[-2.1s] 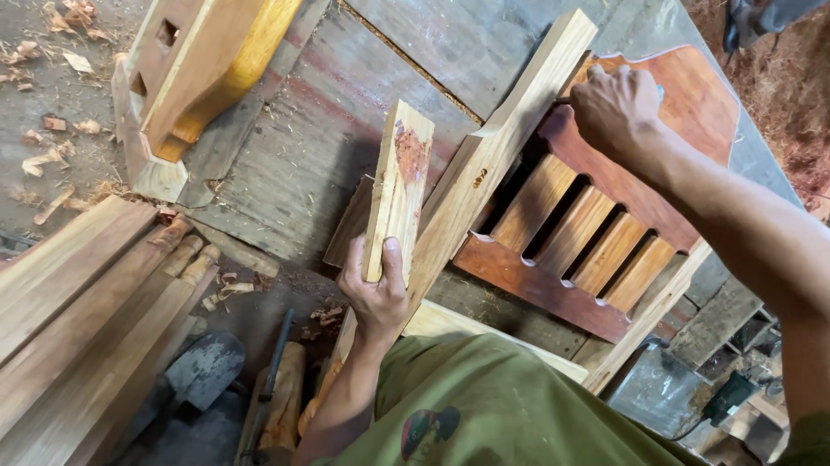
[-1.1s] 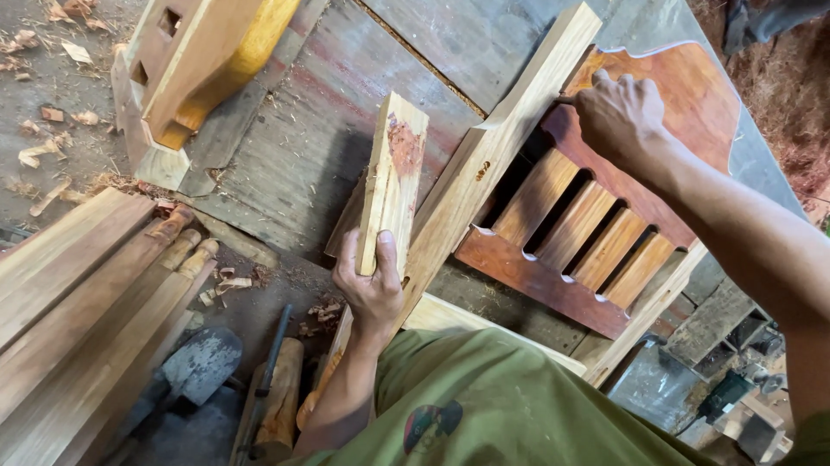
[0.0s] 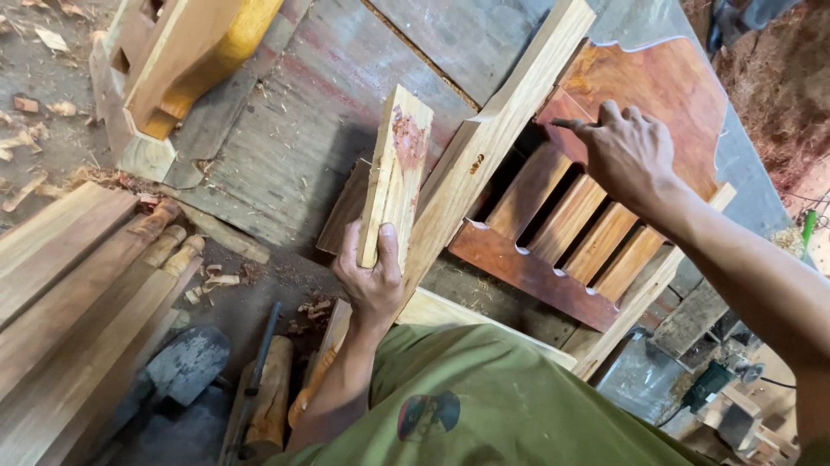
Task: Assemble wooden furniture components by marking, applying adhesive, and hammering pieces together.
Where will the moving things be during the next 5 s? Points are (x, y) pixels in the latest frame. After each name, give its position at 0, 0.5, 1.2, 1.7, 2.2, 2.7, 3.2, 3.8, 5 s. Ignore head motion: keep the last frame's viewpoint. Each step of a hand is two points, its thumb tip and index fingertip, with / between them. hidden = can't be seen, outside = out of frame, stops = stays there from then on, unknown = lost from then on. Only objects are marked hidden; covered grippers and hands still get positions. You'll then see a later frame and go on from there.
wood block with reddish putty: (396, 176) (392, 179) (400, 175) (403, 173) (394, 180) (411, 171) (442, 173) (518, 253) (598, 355)
blue-handled chisel: (599, 131) (584, 134) (599, 98) (591, 106) (605, 134) (590, 106) (648, 134) (512, 324) (615, 455)
left hand: (391, 230)/(366, 224) (387, 236)/(365, 228) (393, 229)/(363, 220) (395, 229)/(365, 222) (388, 226)/(370, 219) (400, 221)/(383, 213) (415, 208)/(421, 212) (469, 283)/(475, 281) (541, 384)/(540, 381)
right hand: (586, 161)/(576, 132) (572, 151)/(559, 142) (595, 103)/(554, 89) (584, 108)/(591, 123) (593, 138)/(565, 114) (584, 123)/(562, 102) (643, 143)/(646, 116) (520, 317)/(524, 307) (635, 438)/(597, 441)

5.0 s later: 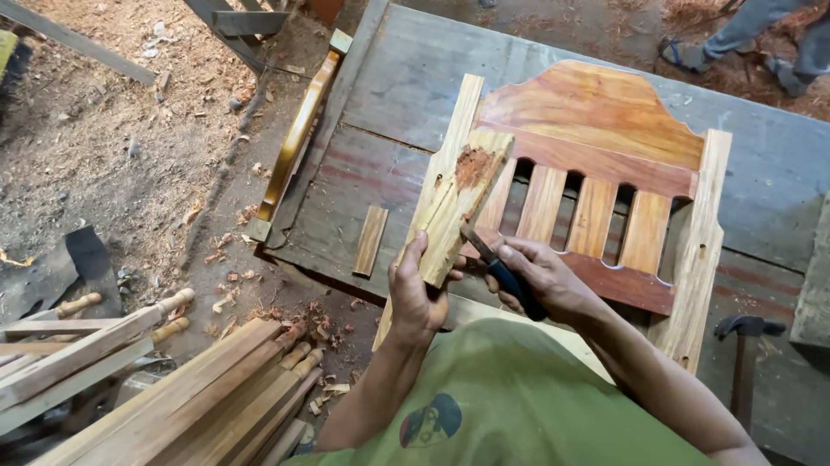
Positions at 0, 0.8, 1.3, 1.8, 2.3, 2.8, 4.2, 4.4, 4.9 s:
wood block with reddish putty: (462, 205) (464, 205) (460, 194) (380, 148) (357, 165) (357, 168) (349, 170) (347, 172) (336, 176)
blue-handled chisel: (502, 272) (525, 174) (521, 158) (527, 145) (508, 108) (495, 100) (521, 91) (521, 91) (515, 82)
left hand: (425, 231)/(437, 240) (428, 242)/(430, 244) (440, 232)/(439, 234) (370, 186)/(367, 182) (348, 187)/(354, 192) (347, 187)/(353, 193) (340, 188)/(349, 199) (338, 189)/(347, 197) (327, 194)/(336, 205)
right hand: (500, 246)/(482, 265) (524, 182)/(519, 174) (518, 165)/(517, 168) (526, 145)/(515, 138) (503, 111)/(502, 108) (485, 103)/(489, 108) (511, 116)/(505, 107) (506, 112)/(507, 106) (502, 93)/(512, 96)

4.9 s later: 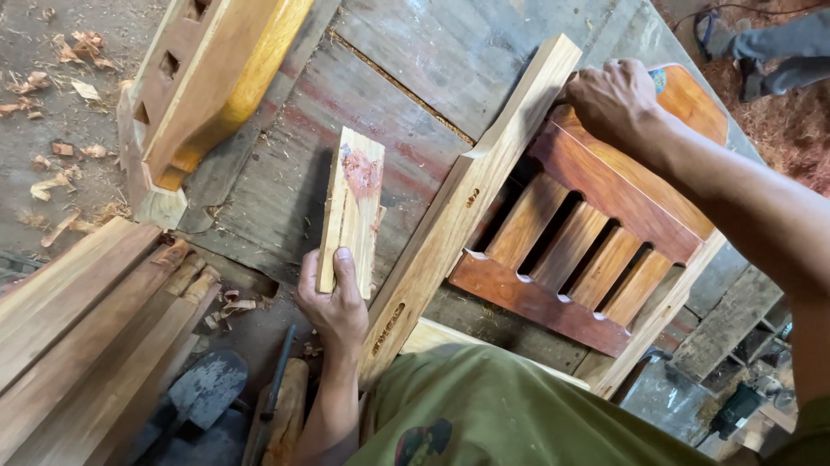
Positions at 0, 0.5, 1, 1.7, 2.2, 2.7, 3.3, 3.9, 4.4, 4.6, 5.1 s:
wood block with reddish putty: (351, 211) (362, 213) (340, 221) (360, 221) (349, 227) (444, 207) (469, 222) (435, 194) (416, 193) (407, 198) (402, 200)
blue-handled chisel: (616, 85) (599, 93) (613, 90) (617, 80) (659, 77) (517, 181) (532, 186) (630, 127) (617, 90) stops
left hand: (339, 251)/(347, 261) (351, 255)/(357, 254) (330, 264)/(339, 269) (346, 262)/(355, 264) (338, 264)/(345, 269) (431, 256)/(421, 253) (455, 264)/(454, 261) (426, 245)/(424, 247) (407, 239)/(400, 242) (397, 243)/(392, 247) (391, 246)/(389, 253)
right hand: (588, 89)/(601, 103) (573, 109)/(576, 101) (593, 97)/(592, 90) (599, 80)/(602, 77) (632, 80)/(645, 88) (516, 194)/(503, 179) (535, 198)/(526, 192) (618, 137)/(610, 130) (609, 92)/(618, 111) (615, 90)/(615, 90) (602, 89)/(604, 83)

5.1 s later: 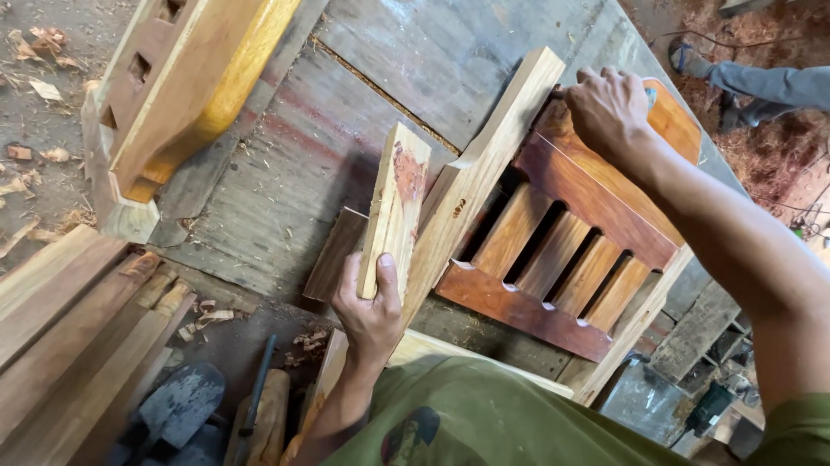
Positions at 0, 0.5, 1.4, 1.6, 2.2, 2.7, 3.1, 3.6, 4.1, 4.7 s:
wood block with reddish putty: (394, 211) (377, 214) (357, 223) (363, 226) (359, 224) (363, 224) (355, 225) (354, 227) (361, 225) (367, 236)
blue-handled chisel: (602, 95) (606, 58) (632, 72) (604, 88) (598, 111) (598, 102) (594, 113) (588, 121) (588, 126) (608, 165)
left hand: (383, 258)/(380, 265) (377, 269)/(343, 259) (346, 274)/(351, 275) (350, 272)/(352, 272) (350, 272)/(348, 271) (351, 270)/(344, 271) (342, 273)/(345, 280) (345, 274)/(345, 276) (348, 271)/(348, 275) (345, 280)/(351, 283)
right hand: (586, 99)/(588, 93) (587, 71)/(602, 80) (604, 80)/(624, 94) (596, 84)/(611, 93) (581, 117)/(589, 124) (587, 102)/(587, 96) (576, 110)/(588, 126) (579, 123)/(582, 136) (575, 129)/(576, 136) (601, 169)/(595, 163)

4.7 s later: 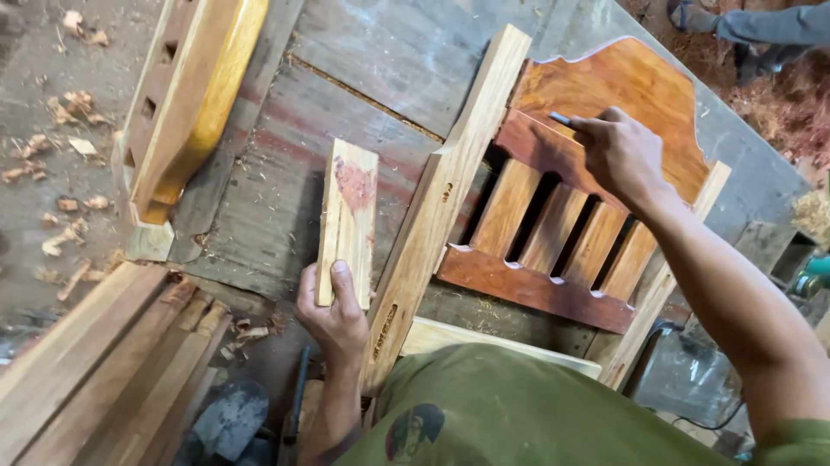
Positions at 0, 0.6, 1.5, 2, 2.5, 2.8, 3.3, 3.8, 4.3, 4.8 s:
wood block with reddish putty: (346, 223) (365, 230) (370, 269) (409, 390) outside outside (368, 410) (385, 400) (534, 459) (688, 448)
blue-handled chisel: (584, 127) (557, 108) (561, 163) (550, 332) outside outside (462, 448) (440, 460) outside outside
left hand: (331, 265)/(338, 269) (347, 272)/(351, 278) (344, 304)/(355, 301) (361, 409)/(350, 398) outside outside (328, 437)/(343, 425) (340, 411)/(357, 410) (478, 445)/(484, 444) (646, 439)/(626, 432)
right hand: (577, 131)/(571, 126) (541, 107)/(524, 103) (554, 171)/(553, 154) (542, 327)/(544, 313) (526, 435)/(527, 421) outside/(519, 460) (459, 445)/(460, 435) (426, 451)/(433, 428) outside outside

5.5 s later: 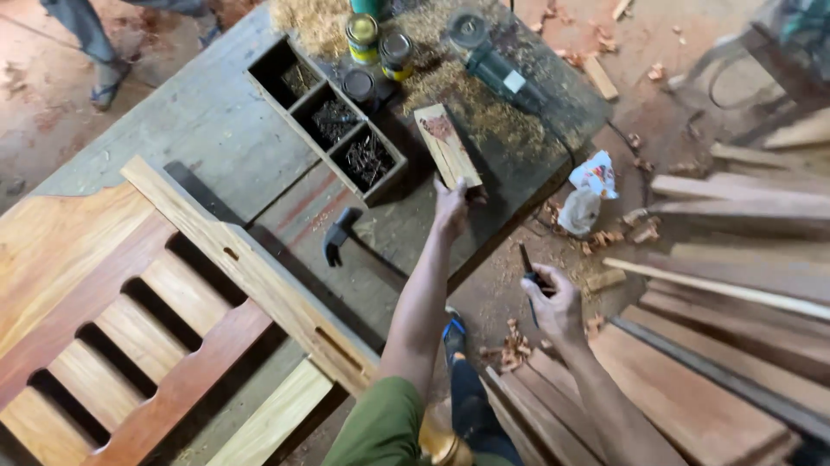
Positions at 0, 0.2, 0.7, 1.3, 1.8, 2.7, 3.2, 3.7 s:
blue-handled chisel: (530, 276) (495, 203) (477, 198) hidden hidden (468, 245) (468, 245) hidden
wooden slatted chair back frame: (149, 347) (149, 347) (149, 347) (165, 361) (159, 335) (183, 303) (168, 320) (144, 346)
left hand: (461, 177)/(440, 170) (449, 183)/(415, 177) outside outside outside outside outside outside
right hand: (521, 281)/(528, 267) (485, 212)/(494, 198) (462, 194)/(481, 182) (363, 406)/(393, 352) (375, 408)/(400, 394) outside unknown

